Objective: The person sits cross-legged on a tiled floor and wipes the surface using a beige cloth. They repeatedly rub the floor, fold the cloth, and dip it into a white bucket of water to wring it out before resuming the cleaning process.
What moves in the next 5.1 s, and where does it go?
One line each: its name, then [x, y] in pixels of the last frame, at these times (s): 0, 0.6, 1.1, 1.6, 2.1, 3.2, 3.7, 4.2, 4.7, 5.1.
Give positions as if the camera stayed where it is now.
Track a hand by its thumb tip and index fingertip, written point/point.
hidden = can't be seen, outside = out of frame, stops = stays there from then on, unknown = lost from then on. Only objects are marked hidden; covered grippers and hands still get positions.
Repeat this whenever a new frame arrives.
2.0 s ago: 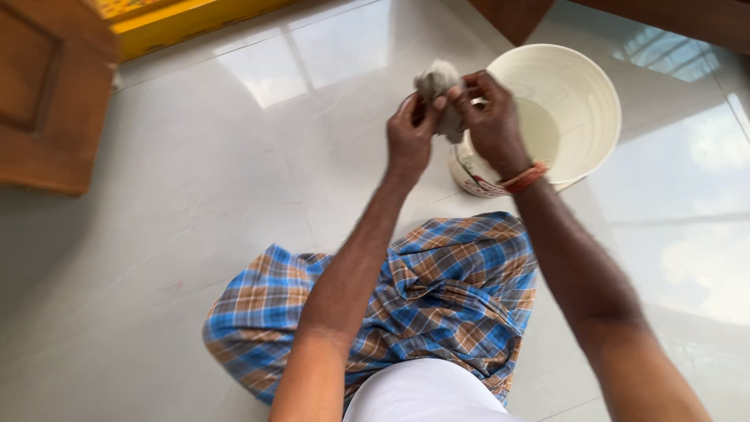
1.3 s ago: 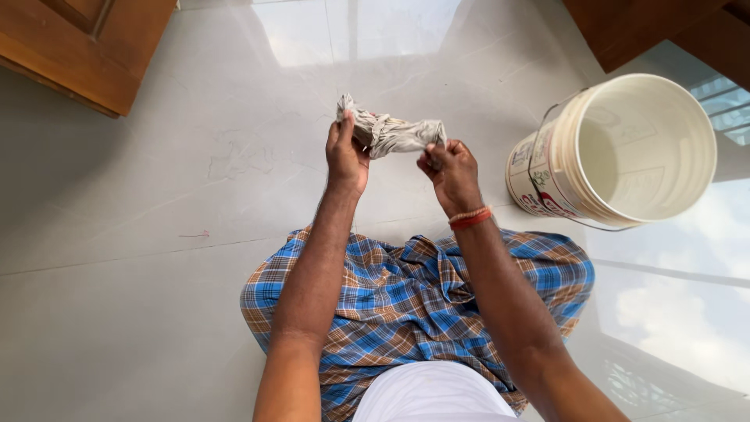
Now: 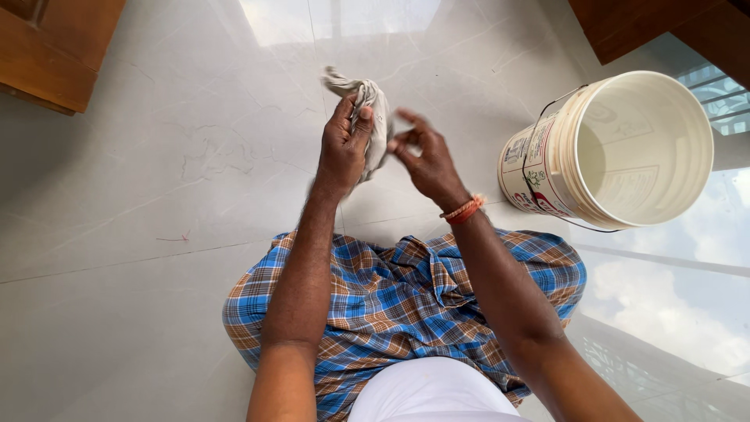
beige cloth: [371, 123] [409, 112] [402, 169] [406, 124] [397, 102] [399, 168] [394, 148] [385, 82] [383, 140] [379, 137]
left hand: [365, 109]/[372, 97] [364, 121]/[349, 113] [405, 153]/[401, 140] [375, 134]/[361, 122] [322, 117]/[321, 108] [361, 142]/[361, 130] [332, 92]/[328, 94] [291, 103]/[285, 104] [377, 176]/[363, 149] [384, 162]/[361, 134]
right hand: [399, 144]/[405, 125] [468, 94]/[467, 92] [415, 148]/[411, 132] [460, 101]/[450, 92] [480, 74]/[475, 73] [449, 144]/[460, 145] [460, 131]/[459, 121] [487, 112]/[498, 96] [407, 171]/[423, 141] [389, 164]/[405, 134]

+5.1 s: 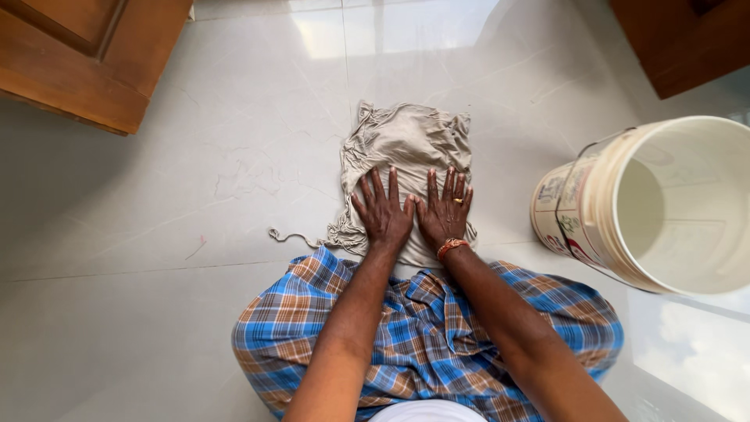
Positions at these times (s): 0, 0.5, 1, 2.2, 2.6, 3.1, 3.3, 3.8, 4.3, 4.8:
beige cloth: [408, 170] [405, 148] [415, 138] [380, 142] [390, 169] [399, 188] [404, 188] [422, 196] [385, 188] [401, 150]
left hand: [412, 195]/[390, 167] [409, 138]/[389, 112] [401, 165]/[372, 140] [353, 169]/[336, 138] [360, 232]/[352, 193] [364, 265]/[369, 237] [358, 265]/[371, 239] [404, 235]/[404, 221] [427, 245]/[427, 237] [405, 214]/[407, 206]
right hand: [416, 196]/[433, 168] [412, 142]/[430, 116] [410, 199]/[430, 169] [355, 204]/[357, 173] [372, 251]/[370, 219] [417, 274]/[408, 243] [429, 276]/[426, 245] [445, 282]/[446, 253] [449, 248]/[446, 231] [442, 182]/[441, 174]

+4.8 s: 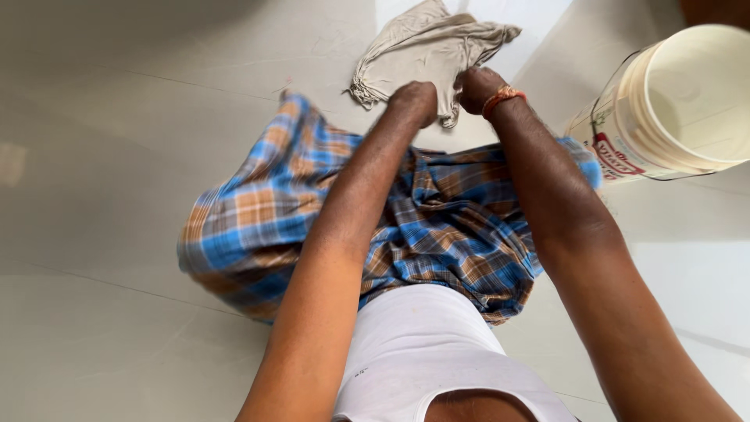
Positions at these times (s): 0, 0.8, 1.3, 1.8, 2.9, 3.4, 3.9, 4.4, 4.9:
beige cloth: [424, 56] [410, 85] [432, 112] [431, 96] [376, 133] [377, 131] [378, 137] [377, 146] [375, 146]
left hand: [420, 114]/[422, 109] [377, 155]/[378, 151] [373, 186]/[376, 180] [369, 150]/[372, 141] [357, 157]/[320, 138] [354, 151]/[314, 136] [361, 159]/[320, 138] [377, 165]/[337, 142] [370, 158]/[332, 142]
right hand: [456, 99]/[455, 92] [442, 173]/[438, 163] [454, 181]/[450, 165] [459, 168]/[456, 156] [387, 151]/[402, 116] [380, 148]/[399, 117] [392, 173]/[419, 143] [401, 182]/[425, 156] [377, 159]/[395, 129]

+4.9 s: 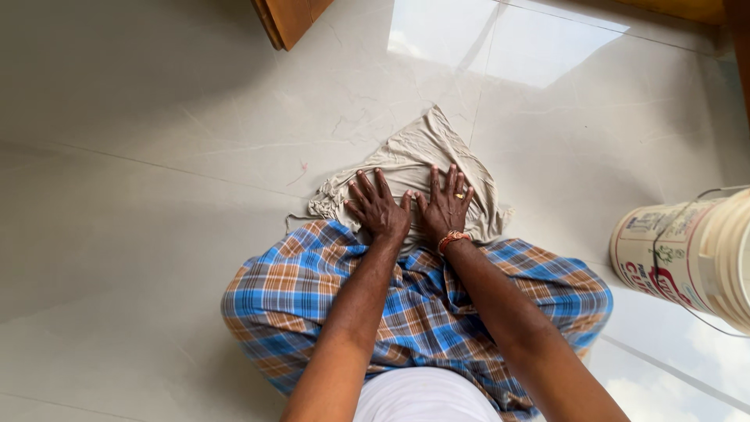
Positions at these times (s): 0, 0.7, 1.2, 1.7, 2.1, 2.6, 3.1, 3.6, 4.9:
beige cloth: [416, 179] [411, 125] [412, 67] [416, 58] [418, 159] [415, 190] [420, 188] [417, 199] [425, 192]
small red thread: [302, 170] [302, 170] [302, 170] [302, 170] [302, 170] [302, 170] [302, 170] [315, 166] [376, 129]
left hand: [411, 191]/[375, 170] [409, 98]/[379, 71] [416, 16]/outside [415, 57]/[400, 24] [417, 174]/[402, 146] [417, 211]/[404, 184] [404, 192]/[398, 175] [314, 165]/[312, 165] [379, 128]/[381, 130]
right hand: [416, 192]/[437, 165] [410, 106]/[430, 82] [417, 23]/outside [417, 59]/[434, 29] [417, 174]/[430, 146] [420, 213]/[432, 184] stops

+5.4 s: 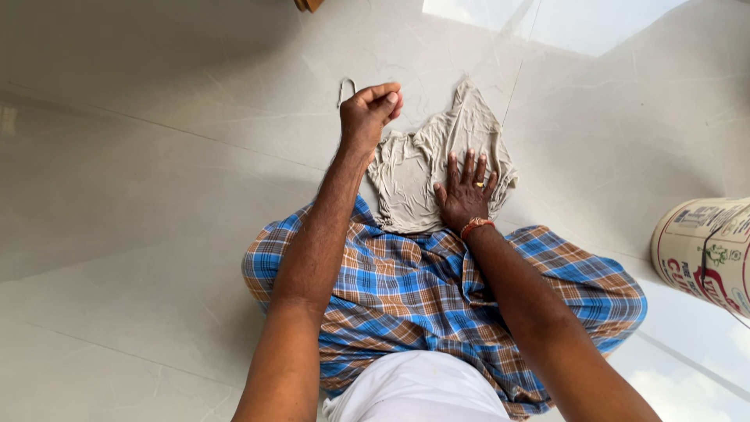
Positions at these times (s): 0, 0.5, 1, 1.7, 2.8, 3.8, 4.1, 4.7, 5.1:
beige cloth: [443, 164] [444, 165] [442, 165] [436, 160] [401, 84] [404, 127] [404, 128] [429, 106] [556, 100]
small red thread: [396, 93] hidden hidden [246, 61] stops
left hand: [395, 92]/[396, 90] [368, 70]/[377, 99] [279, 51]/[257, 47] [374, 113]/[357, 100] [381, 30]/outside [405, 163]/[370, 151] [408, 161]/[371, 149] [453, 138]/[420, 113] [479, 147]/[469, 112]
right hand: [436, 184]/[454, 154] [437, 184]/[454, 153] [437, 183]/[455, 153] [430, 177]/[447, 147] [383, 64]/[395, 29] [419, 190]/[422, 159] [420, 186]/[421, 156] [458, 116]/[477, 87] [589, 108]/[624, 105]

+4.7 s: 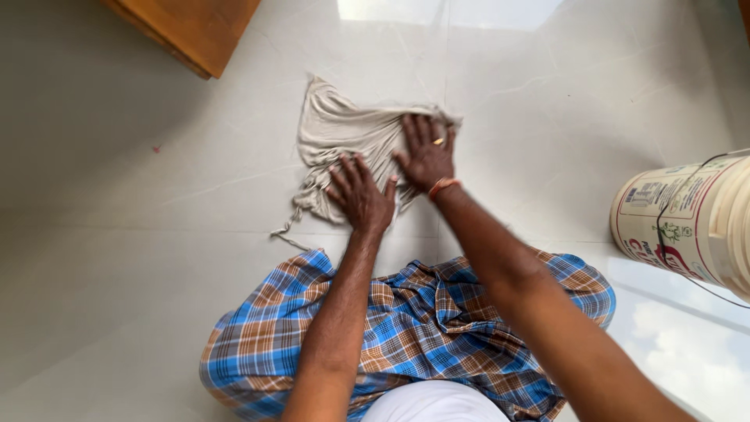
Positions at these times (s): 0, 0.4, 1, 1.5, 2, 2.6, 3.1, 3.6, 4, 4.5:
beige cloth: [363, 149] [492, 112] [415, 48] [373, 119] [488, 150] [365, 123] [363, 152] [383, 159] [374, 108] [349, 24]
left hand: [394, 179]/[355, 157] [424, 181]/[406, 147] [427, 175]/[410, 144] [425, 197]/[422, 176] [388, 225]/[379, 204] [405, 181]/[383, 152] [374, 179]/[356, 152] [381, 163]/[360, 132] [371, 97]/[343, 64] [345, 9]/outside
right hand: [396, 152]/[410, 118] [525, 117]/[558, 108] [400, 34]/outside [382, 118]/[392, 84] [490, 156]/[528, 148] [331, 159]/[354, 122] [374, 161]/[389, 125] [390, 180]/[412, 140] [374, 112]/[397, 73] [345, 26]/outside

